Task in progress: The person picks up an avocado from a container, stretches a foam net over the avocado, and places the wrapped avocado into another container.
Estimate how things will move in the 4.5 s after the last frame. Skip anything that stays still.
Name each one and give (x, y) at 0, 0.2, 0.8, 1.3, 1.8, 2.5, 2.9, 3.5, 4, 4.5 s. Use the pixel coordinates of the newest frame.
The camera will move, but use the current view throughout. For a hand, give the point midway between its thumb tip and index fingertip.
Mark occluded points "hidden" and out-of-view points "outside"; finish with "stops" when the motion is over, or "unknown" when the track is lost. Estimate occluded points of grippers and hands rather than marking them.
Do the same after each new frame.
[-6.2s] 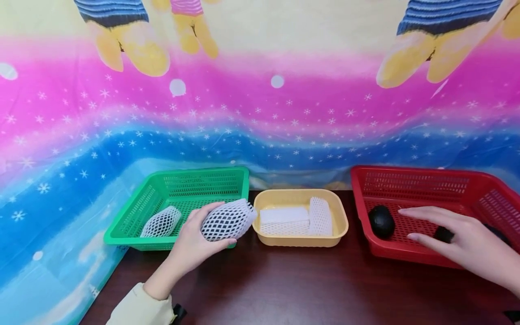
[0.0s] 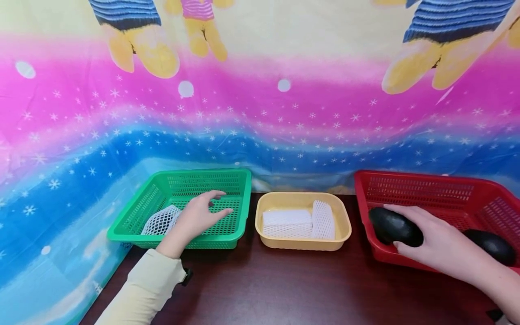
dark avocado: (396, 227) (385, 230) (362, 245) (344, 261) (333, 270) (330, 280) stops
white foam net sleeve: (287, 218) (287, 218) (287, 218) (287, 218) (287, 218) (294, 217) (294, 218) (294, 215) (294, 210) (299, 208)
left hand: (231, 203) (241, 205) (260, 201) (278, 204) (288, 212) (290, 215) (290, 220) (287, 215) (289, 210) (294, 209)
right hand: (391, 227) (381, 231) (358, 247) (341, 261) (330, 272) (326, 283) (324, 286) (322, 286) (322, 284) (323, 282)

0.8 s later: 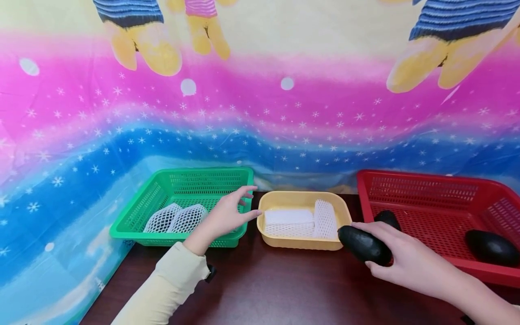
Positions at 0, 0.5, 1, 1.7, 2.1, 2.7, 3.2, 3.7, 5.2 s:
dark avocado: (365, 246) (347, 261) (336, 270) (333, 280) (330, 283) stops
white foam net sleeve: (289, 217) (289, 217) (289, 217) (296, 216) (296, 217) (296, 215) (297, 210) (301, 208) (297, 222)
left hand: (262, 200) (280, 204) (290, 211) (292, 215) (292, 219) (289, 214) (291, 209) (296, 209) (291, 225)
right hand: (361, 247) (343, 261) (332, 272) (328, 283) (326, 286) (324, 286) (324, 284) (325, 282) (328, 251)

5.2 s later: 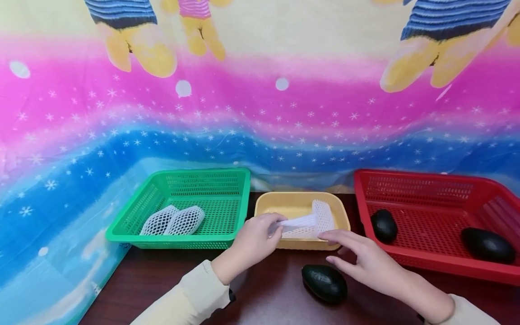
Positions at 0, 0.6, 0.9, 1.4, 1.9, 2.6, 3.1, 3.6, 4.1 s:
white foam net sleeve: (294, 223) (296, 231) (297, 237) (298, 243) (296, 249) (295, 253) (295, 255) (296, 255) (293, 249)
left hand: (288, 226) (287, 234) (289, 239) (299, 246) (296, 248) (286, 248) (295, 258) (297, 251) (278, 237)
right hand: (325, 251) (319, 247) (318, 252) (321, 252) (315, 261) (323, 261) (311, 262) (312, 274) (316, 261)

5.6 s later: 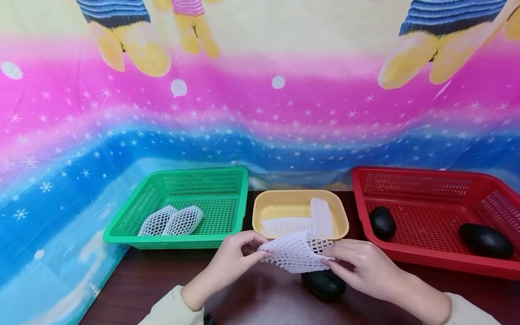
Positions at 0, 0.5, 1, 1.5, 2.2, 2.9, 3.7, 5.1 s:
dark avocado: (323, 283) (323, 283) (323, 283) (323, 283) (323, 283) (323, 280) (322, 281) (322, 263)
white foam net sleeve: (296, 252) (297, 257) (290, 261) (274, 246) (259, 252) (262, 258) (264, 258) (266, 258)
left hand: (275, 253) (291, 263) (297, 273) (279, 255) (261, 260) (263, 268) stops
right hand: (325, 263) (321, 266) (313, 273) (314, 258) (324, 268) (321, 280) (321, 283) (325, 267)

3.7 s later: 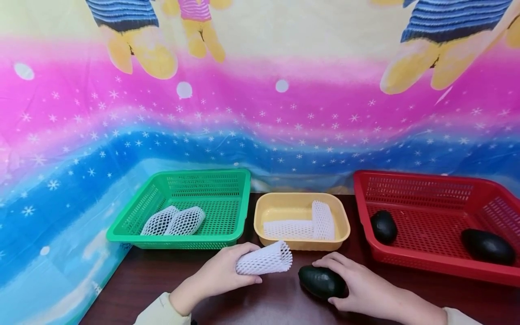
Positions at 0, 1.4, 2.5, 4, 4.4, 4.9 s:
dark avocado: (323, 283) (323, 264) (311, 264) (301, 261) (300, 262) (300, 257)
white foam net sleeve: (265, 259) (267, 260) (274, 262) (284, 261) (289, 263) (291, 258)
left hand: (265, 269) (266, 267) (274, 264) (293, 262) (298, 265) (292, 259)
right hand: (321, 285) (326, 269) (312, 269) (312, 265) (308, 267) (312, 260)

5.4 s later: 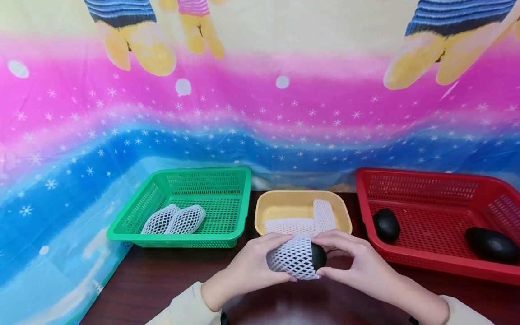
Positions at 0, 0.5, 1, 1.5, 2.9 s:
dark avocado: (301, 257) (299, 256) (296, 247) (295, 252) (294, 254)
left hand: (298, 258) (303, 259) (292, 249) (298, 253) (301, 254)
right hand: (317, 258) (319, 255) (327, 248) (326, 254) (335, 251)

